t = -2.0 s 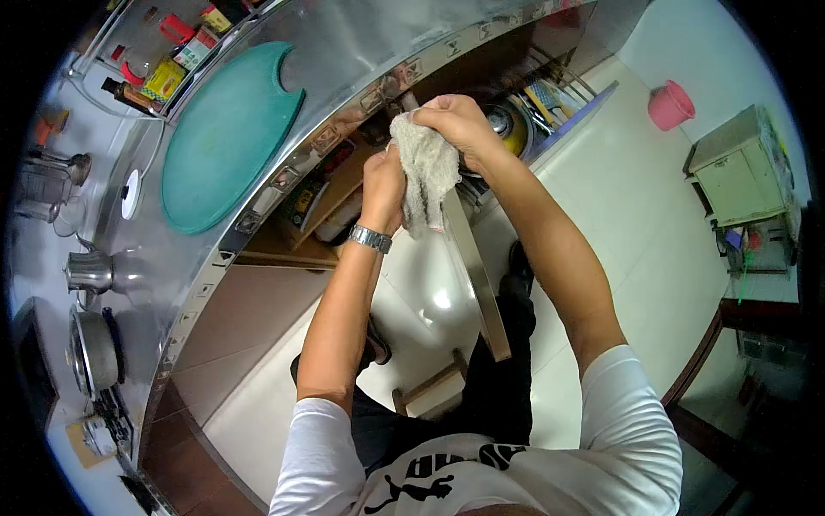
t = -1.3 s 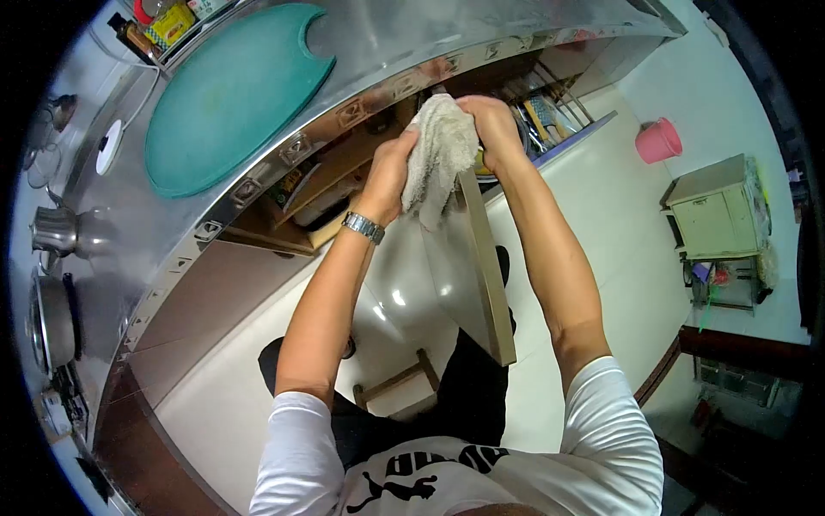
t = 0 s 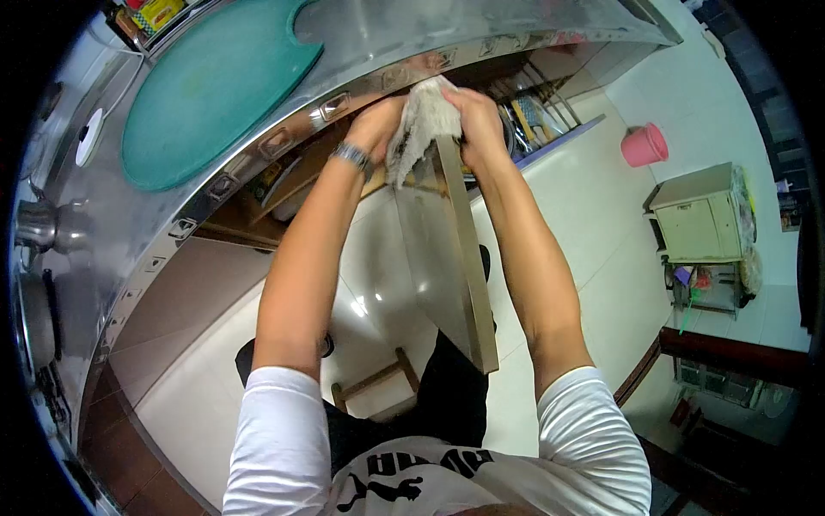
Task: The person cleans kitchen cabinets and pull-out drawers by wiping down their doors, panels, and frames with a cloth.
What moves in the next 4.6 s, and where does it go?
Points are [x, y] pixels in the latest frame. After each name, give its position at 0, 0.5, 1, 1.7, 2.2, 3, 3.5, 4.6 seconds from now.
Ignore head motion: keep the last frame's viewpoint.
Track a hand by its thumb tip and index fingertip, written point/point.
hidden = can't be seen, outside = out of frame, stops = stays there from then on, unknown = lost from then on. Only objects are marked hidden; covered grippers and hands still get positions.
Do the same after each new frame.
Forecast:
off-white cleaning cloth: [427, 124] [419, 130] [420, 135] [414, 127] [430, 155] [429, 144] [431, 134] [475, 350]
left hand: [405, 85]/[417, 99] [409, 88]/[419, 100] [406, 90]/[419, 95] [405, 85]/[416, 87] [413, 133]/[418, 154] [414, 103]/[426, 118] [410, 121]/[418, 148] [462, 335]/[443, 346]
right hand: [444, 91]/[436, 93] [439, 80]/[434, 84] [440, 78]/[438, 82] [439, 72]/[433, 73] [451, 121]/[443, 122] [445, 98]/[435, 101] [448, 119]/[440, 129] [501, 321]/[495, 333]

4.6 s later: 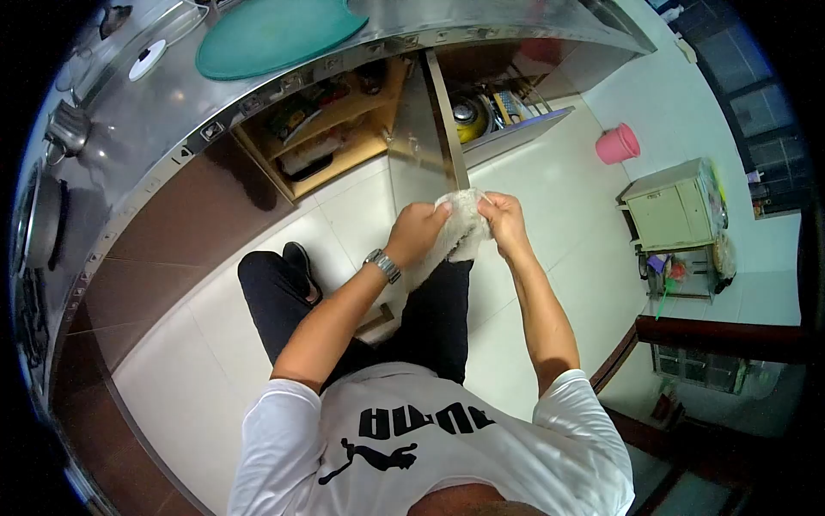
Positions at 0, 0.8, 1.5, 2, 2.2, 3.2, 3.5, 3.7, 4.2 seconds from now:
off-white cleaning cloth: [458, 226] [434, 109] [421, 78] [441, 138] [451, 176] [450, 264] [460, 252] [458, 251] [451, 263]
left hand: [447, 207]/[432, 227] [421, 77]/[420, 96] [410, 63]/[419, 69] [425, 125]/[422, 150] [436, 162]/[425, 192] [412, 280]/[415, 281] [420, 285]/[424, 287] [423, 280]/[420, 268] [452, 266]/[445, 253]
right hand: [477, 199]/[473, 211] [443, 74]/[439, 80] [433, 55]/[430, 60] [456, 128]/[446, 135] [464, 165]/[454, 173] [498, 245]/[497, 242] [504, 232]/[502, 224] [501, 224]/[495, 218] [465, 255]/[464, 234]

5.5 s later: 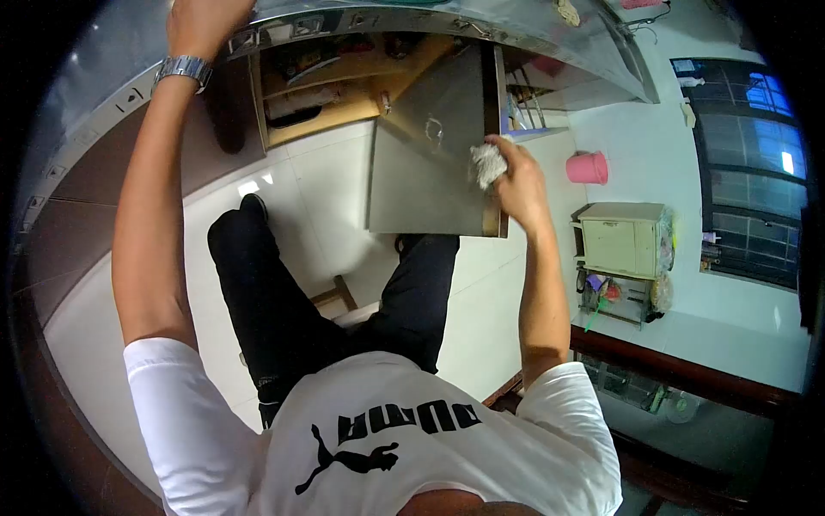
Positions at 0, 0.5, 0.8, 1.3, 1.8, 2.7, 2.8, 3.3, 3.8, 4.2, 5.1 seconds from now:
off-white cleaning cloth: [487, 165] [493, 103] [504, 140] [518, 209] [536, 198] [526, 112] [527, 122] [504, 64] [474, 61] [452, 60] [484, 121]
gray cabinet door with metal trim: [436, 150] [441, 149] [445, 150] [451, 151] [459, 144] [461, 142] [462, 142] [459, 142] [463, 145] [469, 164] [469, 164]
right hand: [503, 170]/[494, 137] [503, 108]/[498, 85] unknown

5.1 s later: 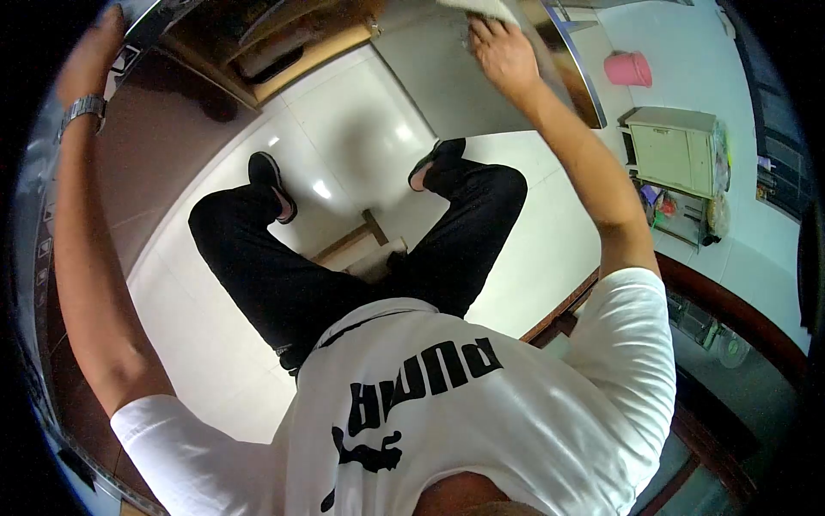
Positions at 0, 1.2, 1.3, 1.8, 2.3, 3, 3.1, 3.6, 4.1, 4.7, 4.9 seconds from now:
off-white cleaning cloth: [480, 9] [453, 131] [448, 133] [427, 119] [429, 122] [427, 119] [441, 132] [454, 157] [577, 142] [608, 116] [620, 95]
gray cabinet door with metal trim: [470, 64] [470, 64] [470, 64] [470, 64] [470, 64] [470, 64] [470, 64] [470, 64] [495, 52] [489, 48] [481, 41]
right hand: [480, 51]/[477, 34] [469, 157]/[466, 147] [463, 157]/[460, 148] [429, 135]/[422, 126] [436, 137]/[427, 128] [431, 144]/[427, 136] [435, 151]/[432, 143] [475, 165]/[472, 159] [583, 157]/[583, 137] [628, 126]/[635, 95] [641, 102]/[643, 73]

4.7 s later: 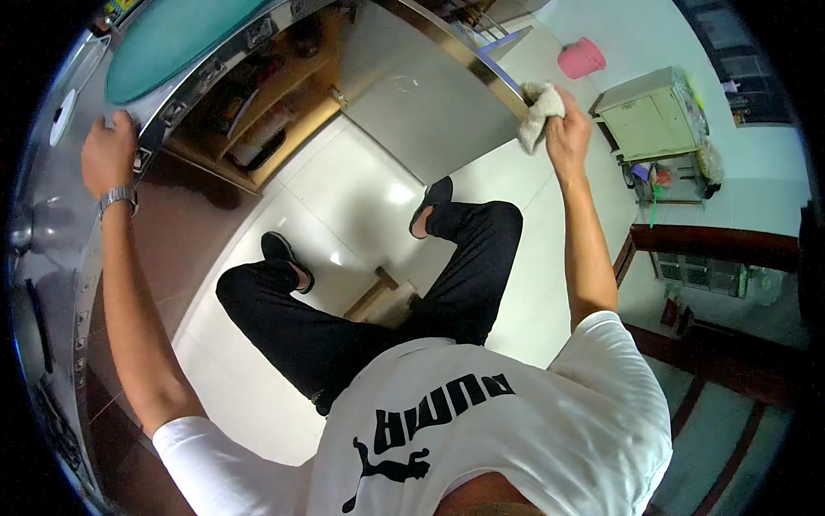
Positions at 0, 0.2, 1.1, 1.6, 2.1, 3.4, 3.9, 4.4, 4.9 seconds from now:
off-white cleaning cloth: [539, 114] [540, 91] [510, 102] [459, 64] [513, 117] [429, 49] [461, 67] [536, 133] [516, 122]
gray cabinet door with metal trim: [425, 95] [417, 92] [400, 93] [406, 94] [422, 90] [425, 96] [430, 97] [426, 97] [422, 96]
right hand: [559, 114]/[554, 85] [559, 88]/[552, 62] [510, 94]/[507, 70] [473, 62]/[476, 46] [525, 108]/[527, 92] [445, 39]/[453, 30] [463, 54]/[463, 43] [546, 128]/[530, 98] [536, 119]/[540, 111]

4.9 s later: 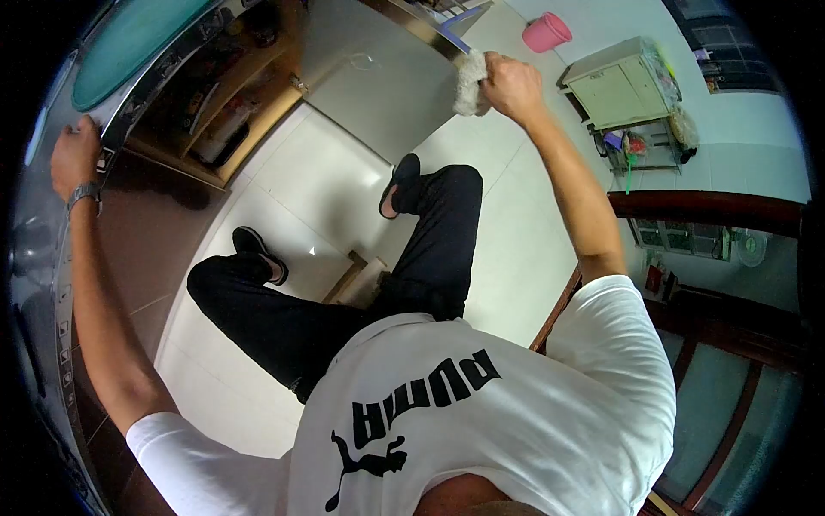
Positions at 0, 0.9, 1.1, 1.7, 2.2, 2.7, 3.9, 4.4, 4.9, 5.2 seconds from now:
off-white cleaning cloth: [470, 84] [481, 87] [484, 92] [524, 78] [500, 100] [482, 90] [483, 89] [487, 90] [484, 90] [476, 85]
left hand: [84, 120]/[71, 131] [84, 117]/[72, 126] [86, 113]/[73, 128] [84, 115]/[68, 126] [84, 118]/[71, 130] [83, 117]/[73, 129] [107, 110]/[97, 128] stops
right hand: [490, 79]/[495, 71] [495, 91]/[491, 63] [493, 91]/[492, 61] [552, 73]/[538, 63] [512, 87]/[510, 74] [494, 89]/[502, 70] [491, 84]/[487, 53] [498, 84]/[488, 53] [497, 85]/[484, 54] [490, 80]/[486, 55]

